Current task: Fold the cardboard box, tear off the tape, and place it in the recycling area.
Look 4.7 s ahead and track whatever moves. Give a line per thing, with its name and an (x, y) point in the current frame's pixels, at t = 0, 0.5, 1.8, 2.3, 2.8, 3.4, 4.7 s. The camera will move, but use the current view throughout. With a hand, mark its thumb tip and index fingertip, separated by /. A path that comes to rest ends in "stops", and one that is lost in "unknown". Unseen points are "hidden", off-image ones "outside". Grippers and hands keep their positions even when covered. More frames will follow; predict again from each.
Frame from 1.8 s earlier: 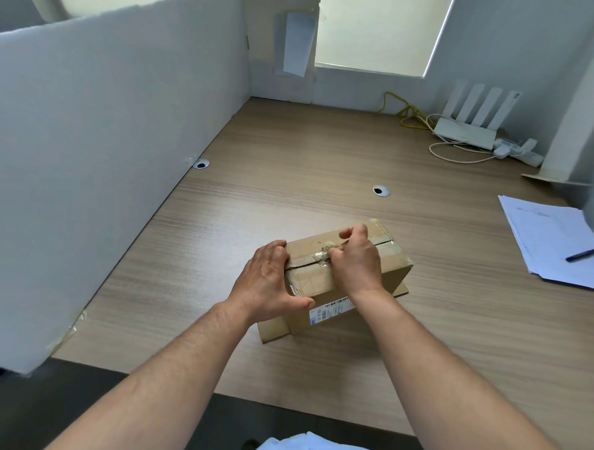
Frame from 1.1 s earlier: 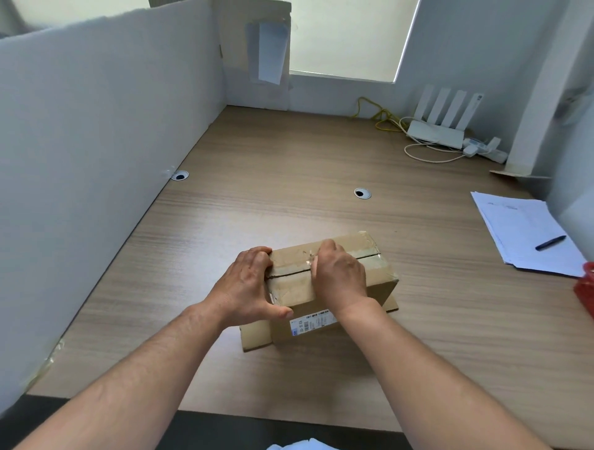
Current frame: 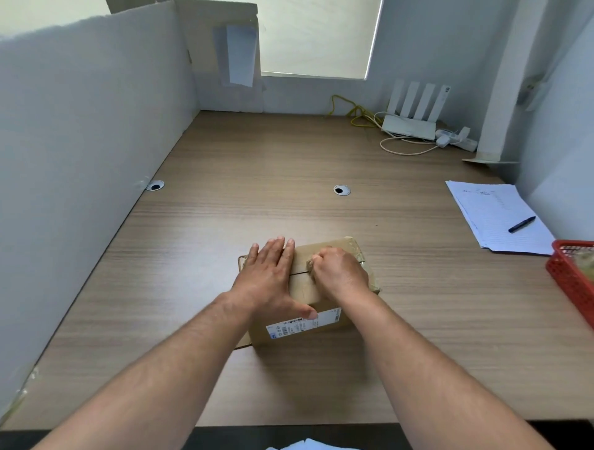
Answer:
brown cardboard box: (306, 292) (310, 290) (290, 295) (277, 297) (268, 289) (267, 289) (259, 321)
crumpled strip of packing tape: (313, 263) (314, 260) (339, 265) (334, 267) (322, 246) stops
left hand: (318, 308)/(290, 233) (322, 302)/(292, 236) (317, 311)/(297, 239) (328, 317)/(313, 243) (307, 291)/(303, 232) (306, 287)/(301, 230) (304, 371)/(304, 288)
right hand: (319, 252)/(320, 258) (313, 256)/(326, 246) (346, 247)/(354, 257) (343, 256)/(343, 277) (332, 293)/(340, 276) (340, 272)/(342, 278) (320, 275)/(316, 275)

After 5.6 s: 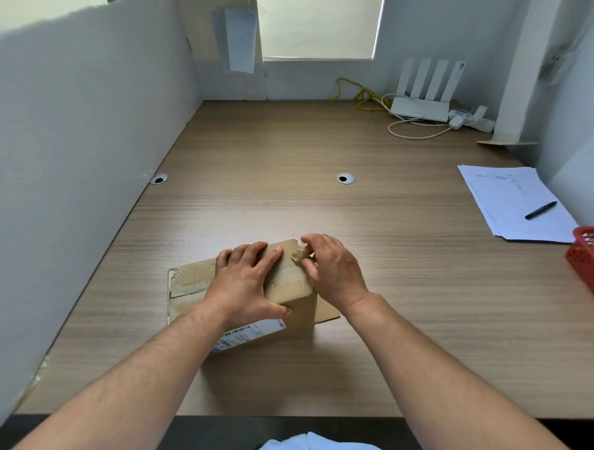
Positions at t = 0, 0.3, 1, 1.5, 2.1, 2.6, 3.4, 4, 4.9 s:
brown cardboard box: (246, 295) (244, 295) (264, 299) (452, 289) (508, 279) (500, 279) (432, 291) (429, 290) (430, 278)
crumpled strip of packing tape: (301, 255) (312, 255) (355, 246) (581, 237) hidden hidden hidden hidden hidden
left hand: (292, 307)/(281, 240) (292, 308)/(281, 241) (312, 313)/(301, 243) (506, 307)/(476, 238) (558, 296)/(520, 231) (557, 298)/(520, 233) (439, 286)/(376, 242) (414, 292)/(346, 238) (425, 318)/(374, 258)
right hand: (305, 260)/(303, 240) (315, 251)/(316, 248) (362, 242)/(361, 244) outside outside outside (463, 262)/(474, 237) (474, 237)/(478, 253) (465, 222)/(459, 229)

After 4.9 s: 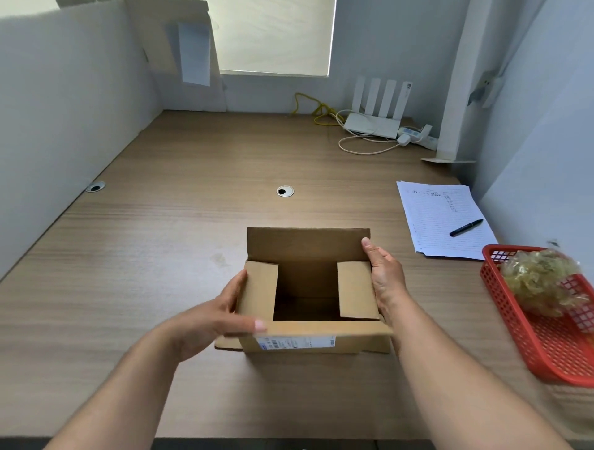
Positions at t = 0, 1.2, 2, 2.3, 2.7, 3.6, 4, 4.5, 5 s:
brown cardboard box: (309, 295) (316, 296) (318, 255) (321, 281) (313, 300) (300, 307) stops
left hand: (265, 337)/(260, 273) (287, 295)/(237, 264) (223, 207)/(250, 237) (218, 225)/(266, 249) (246, 262)/(267, 285) (242, 310)/(231, 283) (290, 337)/(266, 300) (289, 340)/(264, 303) (267, 335)/(227, 318)
right hand: (357, 239)/(353, 246) (394, 267)/(401, 284) (419, 216)/(385, 238) (428, 235)/(388, 244) (406, 271)/(379, 277) (330, 318)/(337, 292) (327, 320)/(335, 294) (294, 311)/(303, 281) (365, 334)/(392, 321)

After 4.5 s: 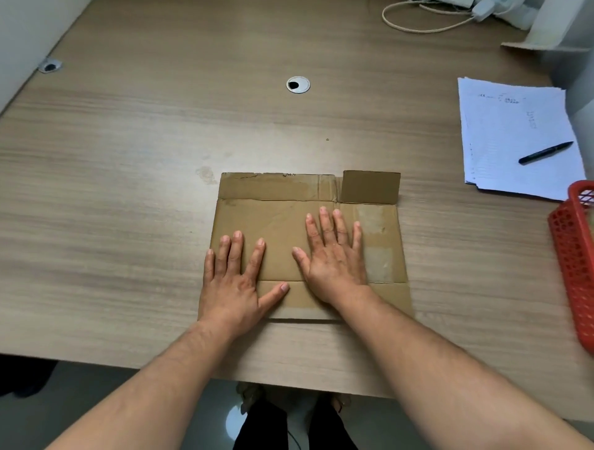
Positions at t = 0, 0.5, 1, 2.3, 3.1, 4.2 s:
brown cardboard box: (308, 246) (305, 249) (319, 282) hidden outside outside
left hand: (285, 284)/(258, 235) (261, 273)/(214, 248) (266, 289)/(229, 270) unknown
right hand: (295, 246)/(311, 211) (380, 282)/(417, 270) (387, 332)/(434, 331) unknown

